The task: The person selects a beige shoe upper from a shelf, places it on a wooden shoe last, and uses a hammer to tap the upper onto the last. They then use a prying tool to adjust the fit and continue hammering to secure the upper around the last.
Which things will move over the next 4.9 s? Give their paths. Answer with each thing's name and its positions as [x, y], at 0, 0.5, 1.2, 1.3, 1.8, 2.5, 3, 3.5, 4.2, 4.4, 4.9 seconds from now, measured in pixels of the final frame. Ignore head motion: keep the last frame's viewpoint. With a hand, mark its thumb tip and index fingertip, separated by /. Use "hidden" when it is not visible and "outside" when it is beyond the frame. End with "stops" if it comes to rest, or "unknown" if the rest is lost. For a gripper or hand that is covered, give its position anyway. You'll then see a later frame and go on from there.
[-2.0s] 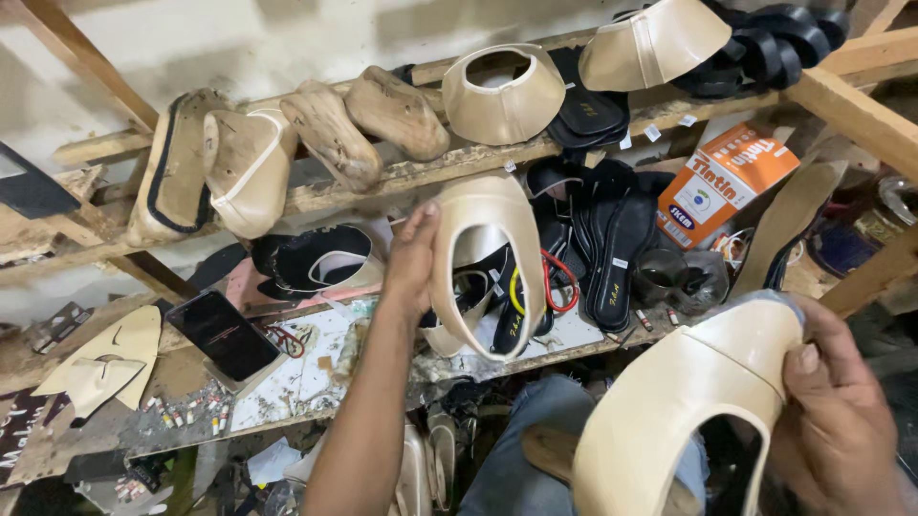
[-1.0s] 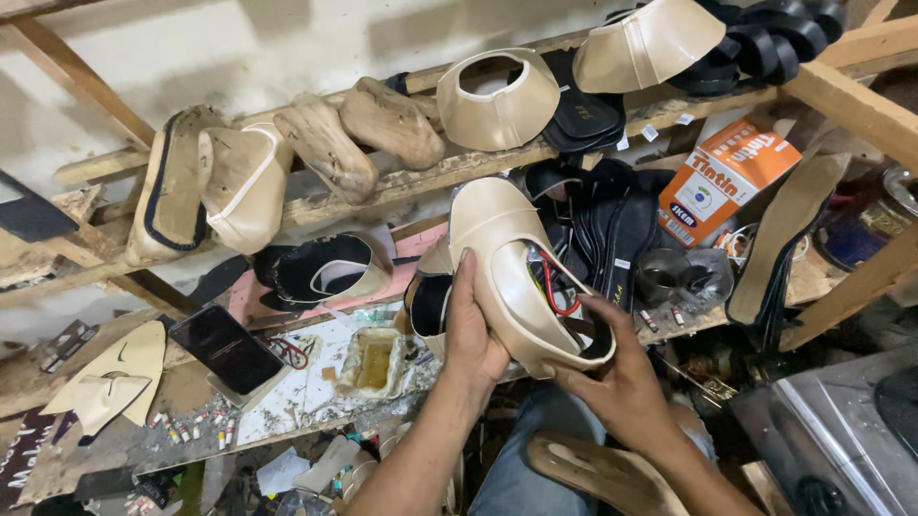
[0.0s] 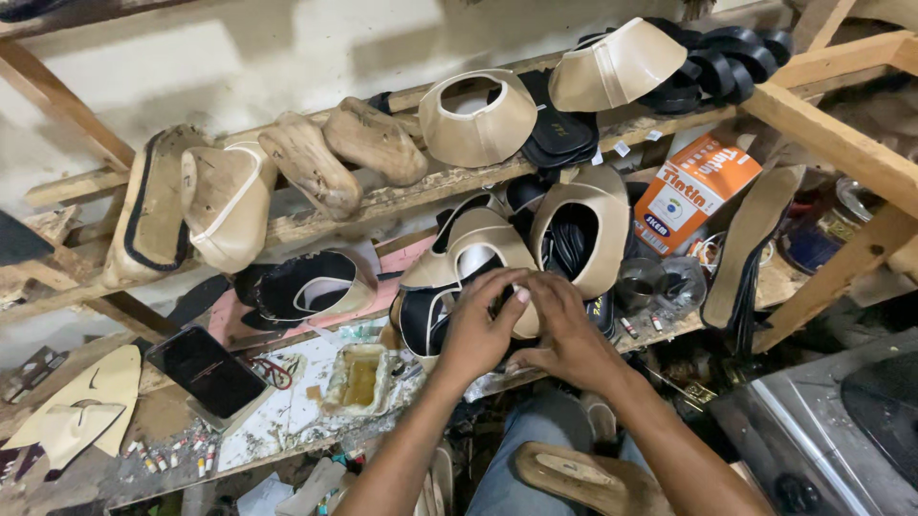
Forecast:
beige shoe upper: [581, 229] [568, 224] [560, 224] stops
beige shoe upper: [491, 265] [486, 234] [424, 239] stops
beige shoe upper: [476, 116] [476, 116] [476, 116] [476, 116] [476, 116] [476, 116] [476, 116] [502, 75] [565, 178] [468, 112] [454, 103]
beige shoe upper: [617, 66] [617, 66] [617, 66] [616, 59] [712, 65] [600, 281] [758, 173] [683, 2] [650, 15] [676, 5] [643, 35]
left hand: [525, 293]/[518, 269] [492, 270]/[486, 234] [533, 272]/[526, 230] [557, 273]/[554, 231] [580, 276]/[575, 235] [490, 245]/[507, 229] [514, 207]/[497, 173] [504, 203]/[470, 194] [496, 315]/[465, 289] [474, 256]/[444, 228] [470, 193]/[424, 108]
right hand: [512, 360]/[525, 275] [574, 249]/[562, 224] [627, 85]/outside [605, 84]/outside [724, 169]/[782, 129] [698, 405]/[716, 389] [847, 270]/outside [708, 88]/[740, 13] [690, 62]/[715, 3] [679, 74]/[767, 26] [669, 110]/[726, 41]

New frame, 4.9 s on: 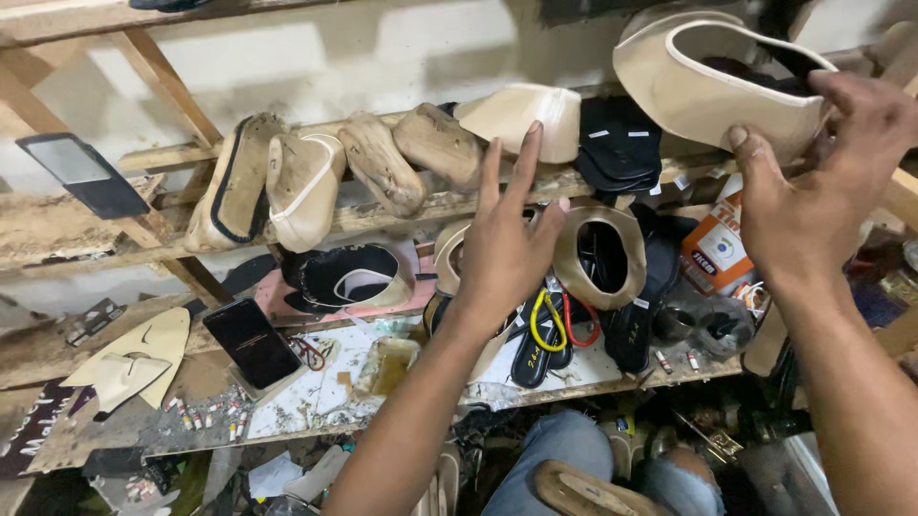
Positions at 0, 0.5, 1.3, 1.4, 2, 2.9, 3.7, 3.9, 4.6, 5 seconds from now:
beige shoe upper: [456, 255] [456, 255] [456, 255] [456, 255] [456, 255] [456, 255] [506, 275] [527, 294] [407, 256] [434, 246]
beige shoe upper: [720, 83] [681, 99] stops
beige shoe upper: [349, 278] [358, 273] [405, 262] [411, 268] [480, 314] [430, 280] [364, 276] stops
beige shoe upper: [466, 333] [466, 333] [466, 333] [466, 333] [466, 333] [466, 333] [466, 333] [466, 333] [466, 333] [494, 328]
left hand: [559, 210]/[533, 130] [446, 279]/[423, 253] [385, 290]/[358, 262] [376, 302]/[348, 272] [372, 305]/[399, 315] [362, 288]/[372, 275] [446, 299]/[449, 286] [442, 302]/[453, 284] [364, 261]/[380, 253] [480, 283]/[480, 270]
right hand: [756, 160]/[823, 107] [694, 207]/[698, 181] [520, 295]/[515, 263] [513, 292]/[509, 240] [544, 261]/[536, 263] [558, 293]/[552, 268] [583, 294]/[580, 291] [598, 392]/[602, 377] [589, 407]/[585, 375] [500, 381]/[504, 338]

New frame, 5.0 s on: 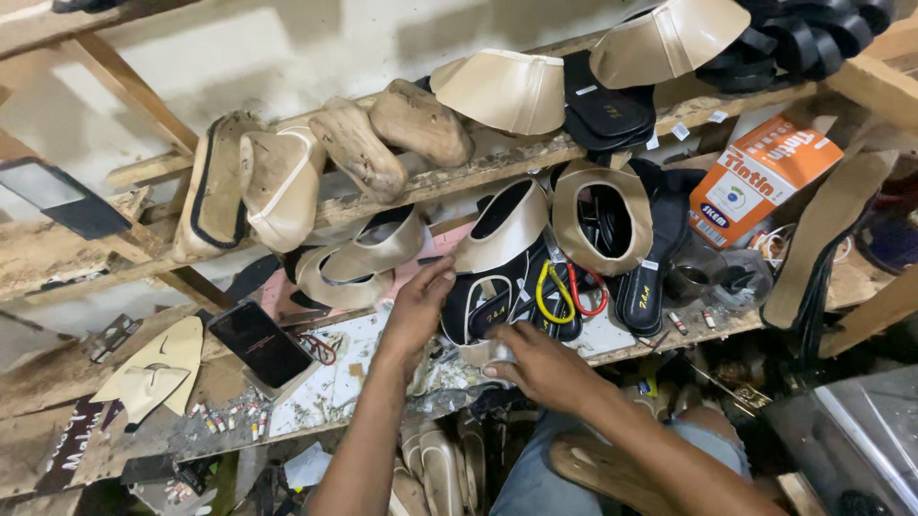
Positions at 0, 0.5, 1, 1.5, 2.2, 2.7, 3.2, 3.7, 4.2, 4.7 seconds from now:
beige shoe upper: [502, 226] [499, 229] [453, 236] [452, 255] [420, 287] [440, 283] [480, 332] [481, 344] [665, 411] outside
beige shoe upper: [485, 312] [549, 312] [588, 304] [615, 331] [620, 340] [628, 352] [658, 309] [483, 244] stops
wooden shoe last: [610, 469] [610, 469] [610, 469] [610, 469] [610, 469] [610, 469] [610, 469] [610, 469] [610, 469] [660, 495]
left hand: [457, 270]/[460, 255] [500, 264]/[482, 232] [407, 262]/[413, 250] [368, 258]/[367, 250] [330, 269]/[337, 264] [366, 250]/[391, 236] [419, 274]/[425, 276] [408, 299]/[428, 285] [567, 338]/[552, 289] [581, 509]/[612, 447]
right hand: [488, 370]/[490, 325] [585, 383]/[603, 349] [633, 382]/[653, 347] [736, 356]/[690, 351] [712, 379]/[669, 387] [739, 397]/[680, 395] [693, 419]/[694, 396] [607, 414]/[574, 327] outside/[755, 432] outside

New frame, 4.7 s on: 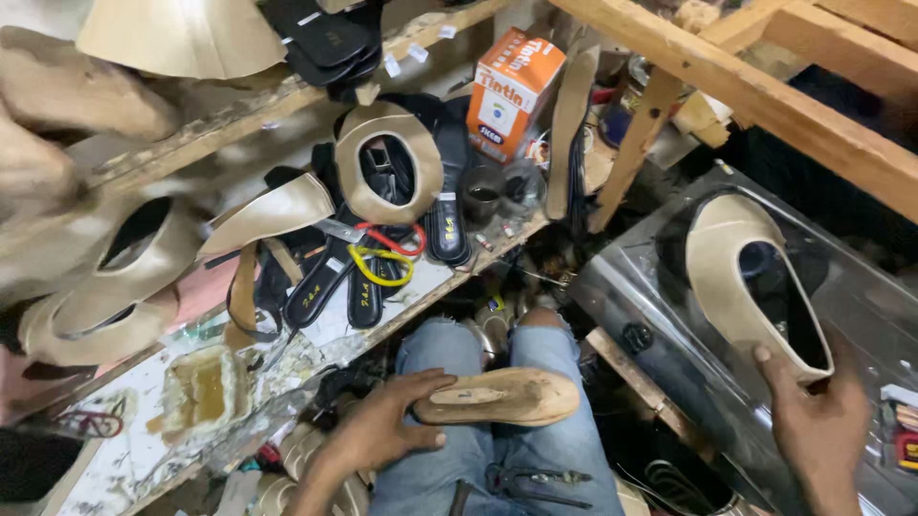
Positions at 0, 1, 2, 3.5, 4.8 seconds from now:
beige shoe upper: [753, 287] [800, 314] [606, 344] [515, 383] [520, 353]
wooden shoe last: [496, 397] [515, 399] [515, 399] [515, 399] [516, 355]
left hand: [439, 442]/[452, 373] [433, 409]/[420, 369] [555, 386]/[534, 301] [431, 379]/[423, 359] [464, 341]/[448, 330]
right hand: [765, 351]/[810, 332] [821, 371]/[869, 354] [644, 452]/[658, 400] [582, 382]/[576, 379] [593, 362]/[590, 366]

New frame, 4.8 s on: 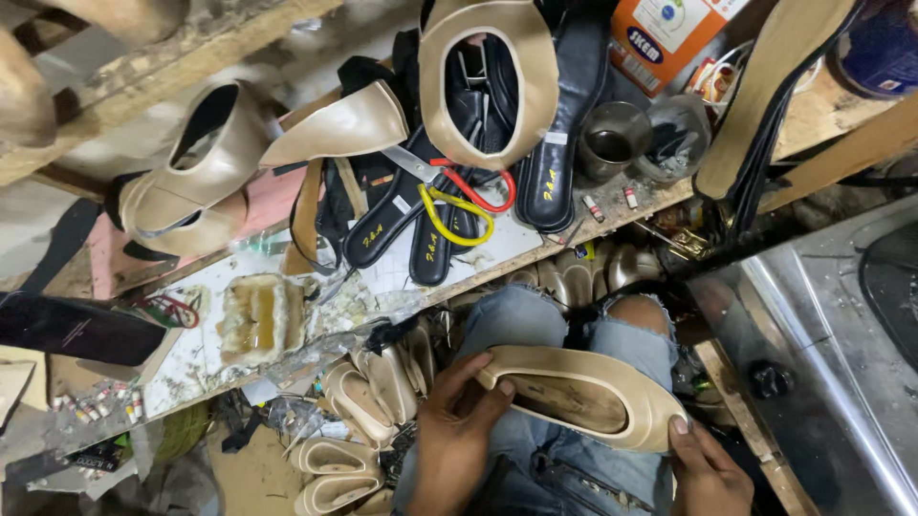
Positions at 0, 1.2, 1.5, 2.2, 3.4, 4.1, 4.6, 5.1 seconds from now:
beige shoe upper: [581, 397] [530, 477] [444, 459] outside [358, 502] [398, 503] outside outside
wooden shoe last: [574, 400] [534, 495] [428, 482] hidden hidden outside outside outside
metal lasting pincers: [585, 484] [563, 477] [557, 475] [636, 437] [515, 387] [485, 378] hidden hidden
cobbler's hammer: [499, 487] [499, 487] [499, 487] [499, 487] [499, 487] [499, 487] outside outside
left hand: [506, 389]/[490, 357] [544, 510]/[520, 440] [437, 462]/[436, 376] outside outside/[364, 484] [385, 500]/[413, 454] [415, 478]/[418, 433] [483, 505]/[493, 451]
right hand: [677, 424]/[672, 418] outside outside/[548, 485] outside outside outside/[453, 497] outside outside

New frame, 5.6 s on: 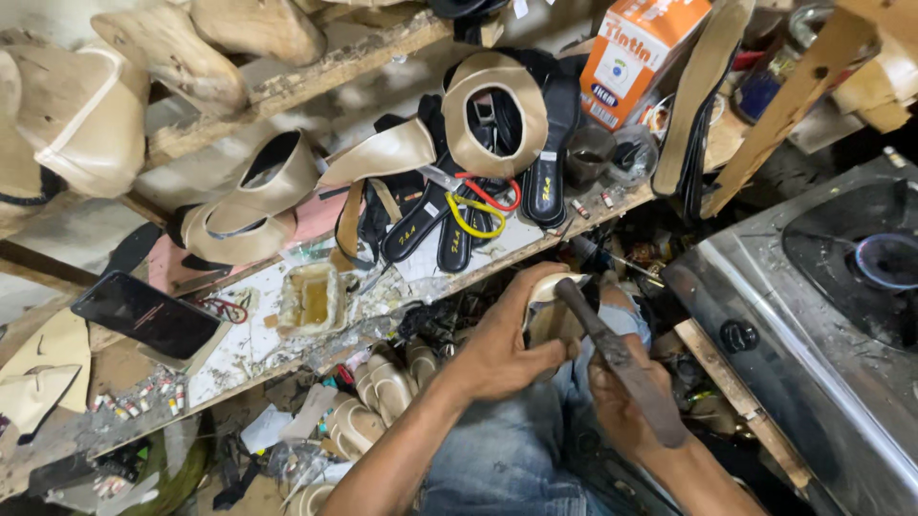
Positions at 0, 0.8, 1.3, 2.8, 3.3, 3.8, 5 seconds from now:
beige shoe upper: [552, 308] [525, 324] [487, 364] [543, 404] [551, 391] [575, 336] [521, 341]
wooden shoe last: [551, 322] [528, 338] [488, 360] [543, 426] [549, 424] [579, 339] [528, 341]
metal lasting pincers: hidden hidden hidden hidden hidden [616, 472] [598, 458]
cobbler's hammer: [617, 361] [611, 379] [484, 506] stops
left hand: [560, 340]/[562, 269] [520, 331]/[512, 269] [430, 330]/[408, 291] [522, 379]/[539, 362] [503, 361]/[529, 363] [550, 399]/[558, 369] [513, 363]/[493, 312]
right hand: [597, 339]/[593, 315] [573, 376]/[564, 356] [585, 441]/[576, 372] [610, 404]/[602, 367] [605, 388]/[578, 376] [634, 320]/[612, 315] [585, 464]/[594, 445]

